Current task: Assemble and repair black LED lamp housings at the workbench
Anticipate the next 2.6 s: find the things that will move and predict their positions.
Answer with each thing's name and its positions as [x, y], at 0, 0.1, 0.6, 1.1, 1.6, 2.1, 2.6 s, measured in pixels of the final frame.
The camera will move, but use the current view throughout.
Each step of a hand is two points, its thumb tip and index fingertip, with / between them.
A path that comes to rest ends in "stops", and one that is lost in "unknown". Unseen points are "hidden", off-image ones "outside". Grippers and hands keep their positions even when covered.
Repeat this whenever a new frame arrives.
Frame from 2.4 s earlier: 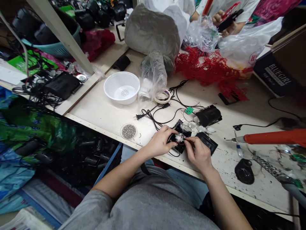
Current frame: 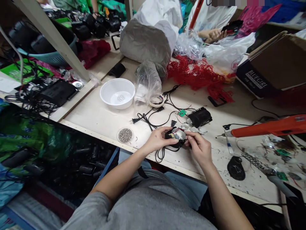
left hand: [178, 141]/[173, 129] [178, 142]/[173, 128] [179, 149]/[174, 130] [175, 153]/[176, 135] [175, 153]/[174, 135] [175, 153]/[175, 133] [181, 150]/[175, 128]
right hand: [189, 136]/[184, 134] [189, 136]/[184, 134] [187, 140]/[184, 139] [184, 144]/[182, 145] [183, 142]/[181, 144] [185, 144]/[182, 144] [189, 139]/[188, 135]

